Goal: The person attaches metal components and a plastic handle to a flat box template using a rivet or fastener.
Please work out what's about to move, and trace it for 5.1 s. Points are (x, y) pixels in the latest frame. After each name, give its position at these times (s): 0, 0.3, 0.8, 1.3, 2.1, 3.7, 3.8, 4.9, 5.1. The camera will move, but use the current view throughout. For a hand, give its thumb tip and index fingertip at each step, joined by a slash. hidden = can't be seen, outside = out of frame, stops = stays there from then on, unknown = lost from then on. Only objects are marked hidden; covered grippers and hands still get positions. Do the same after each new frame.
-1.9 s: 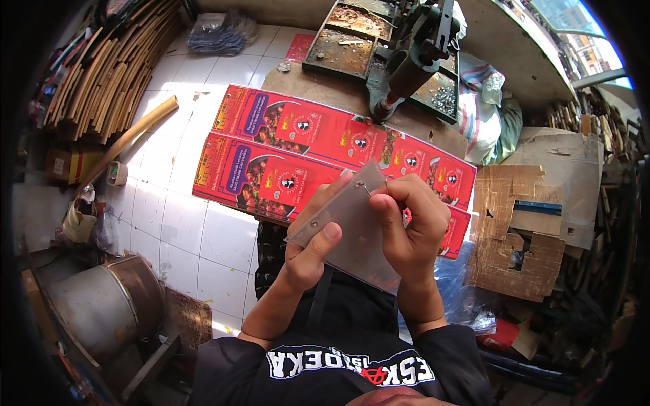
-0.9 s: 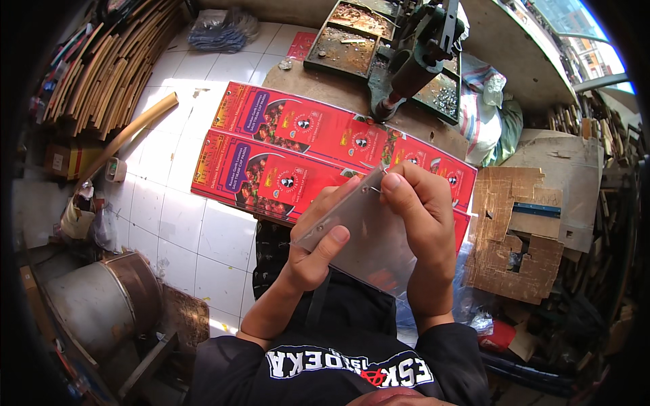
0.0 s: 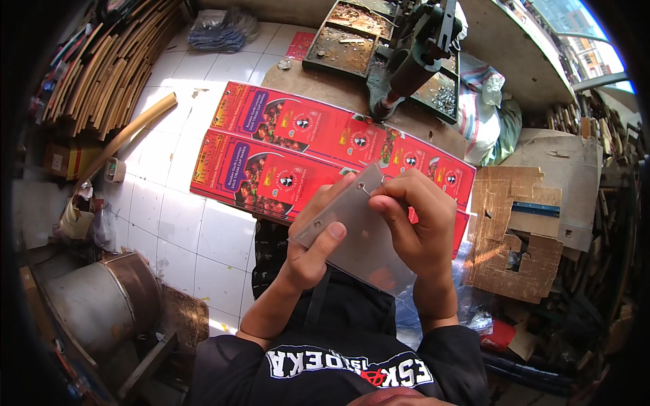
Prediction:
red printed strip with grey back: (366, 235) (366, 238) (358, 230) (312, 247) (316, 250) (371, 142) (370, 145) (361, 152) (362, 152)
small metal hook: (368, 191) (368, 191) (405, 195) (422, 210) (435, 136) hidden hidden (432, 136) (432, 136)
left hand: (338, 227)/(345, 176) (341, 231)/(347, 178) (317, 221)/(321, 170) (216, 249)/(201, 216) (210, 248)/(199, 216) (217, 188)/(230, 178) (248, 215)/(258, 213) (213, 243)/(199, 235) (188, 205)/(178, 196)
right hand: (371, 199)/(381, 196) (371, 199)/(382, 196) (391, 204)/(403, 206) (421, 217)/(423, 214) (441, 147)/(444, 136) (486, 204)/(476, 201) (485, 203)/(475, 201) (474, 202)/(473, 195) (482, 203)/(478, 196)

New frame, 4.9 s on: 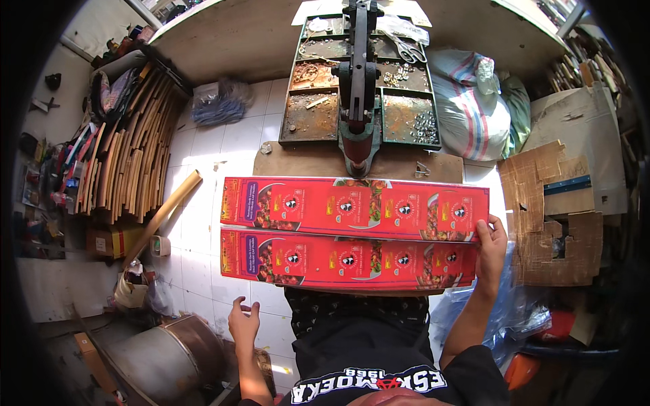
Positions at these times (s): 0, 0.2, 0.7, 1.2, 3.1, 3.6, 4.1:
red printed strip with grey back: (357, 207) (359, 207) (350, 224) (350, 213) (356, 198) stops
left hand: (254, 307)/(241, 301) (223, 284)/(213, 278) (216, 239)/(210, 221) (223, 225)/(215, 218) (294, 223)/(277, 207) (294, 223)/(277, 207) (267, 223)/(263, 211)
right hand: (481, 222)/(480, 213) (487, 223)/(484, 215) (500, 240)/(496, 228) (487, 222)/(489, 219) unknown

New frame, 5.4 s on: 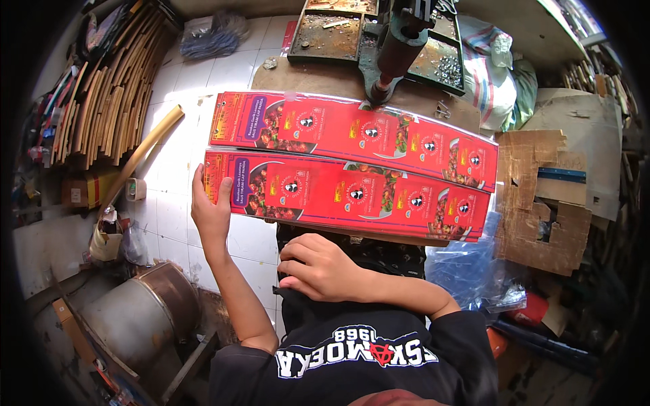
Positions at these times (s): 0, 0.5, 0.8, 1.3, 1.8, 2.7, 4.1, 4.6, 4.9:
red printed strip with grey back: (347, 195) (352, 196) (352, 196) (353, 207) (356, 206) (381, 226) (371, 226) (366, 231) (371, 225)
small metal hook: (443, 110) (443, 110) (443, 110) (443, 110) (443, 110) (443, 110) (349, 155) (344, 174) (367, 155)
left hand: (227, 176)/(201, 165) (224, 176)/(200, 165) (209, 177)/(192, 167) (207, 183)/(195, 172) (206, 184)/(198, 167) (333, 174)/(343, 155) (339, 198)/(343, 159) (337, 191)/(340, 157) (327, 162)/(332, 155)
right hand: (286, 280)/(293, 267) (482, 209)/(499, 202) (478, 210)/(488, 204) (482, 217)/(490, 214) (493, 215)/(497, 215) (458, 121)/(460, 110) (355, 161)/(352, 153) (351, 179)/(351, 172) (364, 167)/(368, 159)

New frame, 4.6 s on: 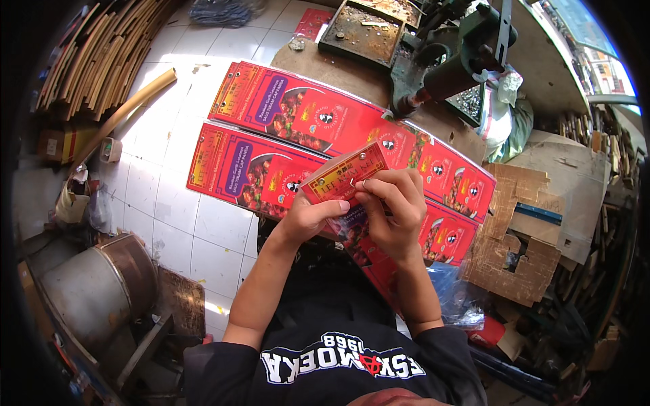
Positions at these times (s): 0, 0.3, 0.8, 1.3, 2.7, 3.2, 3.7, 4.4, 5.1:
red printed strip with grey back: (366, 244) (373, 240) (374, 244) (373, 243) (385, 244) (382, 249) (376, 245) (388, 242) (384, 255)
small metal hook: (356, 183) (384, 168) (374, 169) (375, 170) (382, 176) (386, 179) (379, 173) (407, 179) (359, 194)
left hand: (346, 199)/(353, 164) (342, 167)/(345, 159) (346, 189)/(358, 156) (346, 194)/(361, 160) (182, 176)/(167, 156) (343, 192)/(356, 155) (342, 197)/(364, 162) (360, 196)/(366, 171) (353, 204)/(368, 170)
right hand: (364, 189)/(368, 184) (380, 180)/(387, 173) (377, 179)/(382, 174) (377, 177)/(381, 171) (385, 187)/(387, 180) (388, 190)/(391, 183) (378, 184)/(383, 177) (403, 186)/(411, 179) (366, 199)/(369, 191)

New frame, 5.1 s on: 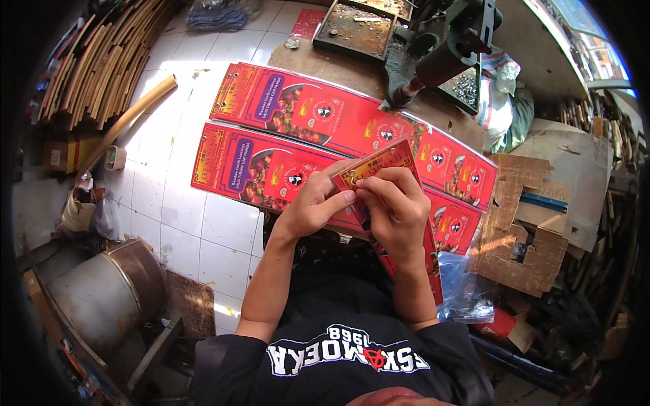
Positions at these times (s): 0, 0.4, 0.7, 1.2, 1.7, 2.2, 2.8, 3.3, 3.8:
small metal hook: (359, 184) (359, 183) (357, 180) (361, 176) (361, 178) (372, 177) (367, 177) (361, 176) (361, 175)

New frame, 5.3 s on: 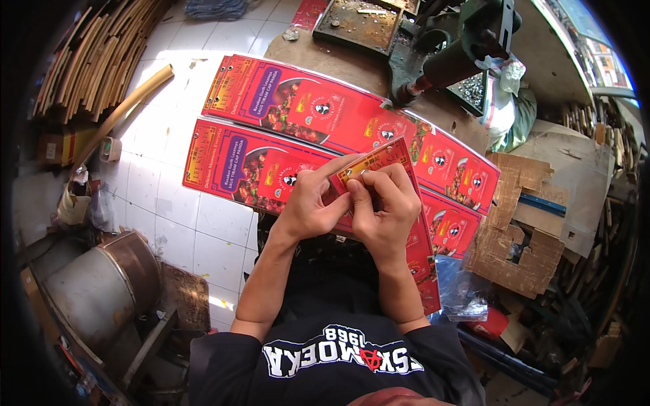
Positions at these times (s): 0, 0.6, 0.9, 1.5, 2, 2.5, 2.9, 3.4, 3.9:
red printed strip with grey back: (412, 242) (413, 243) (408, 245) (395, 234) (393, 237) (392, 241) stops
small metal hook: (359, 175) (356, 176) (366, 179) (403, 171) (404, 177) (406, 185) (406, 188) (405, 188) (398, 189)
left hand: (351, 194)/(356, 154) (352, 191)/(358, 155) (356, 191)/(360, 158) (356, 187)/(355, 166) (213, 165)/(215, 152) (315, 189)/(329, 176) (334, 186)/(347, 187) (338, 190)/(342, 194) (328, 190)/(332, 195)
right hand: (353, 179)/(361, 179) (353, 182)/(361, 180) (361, 186)/(370, 183) (399, 179)/(405, 174) (400, 185)/(405, 181) (401, 194)/(405, 189) (402, 198)/(405, 195) (399, 198)/(403, 195) (394, 200)/(397, 196)

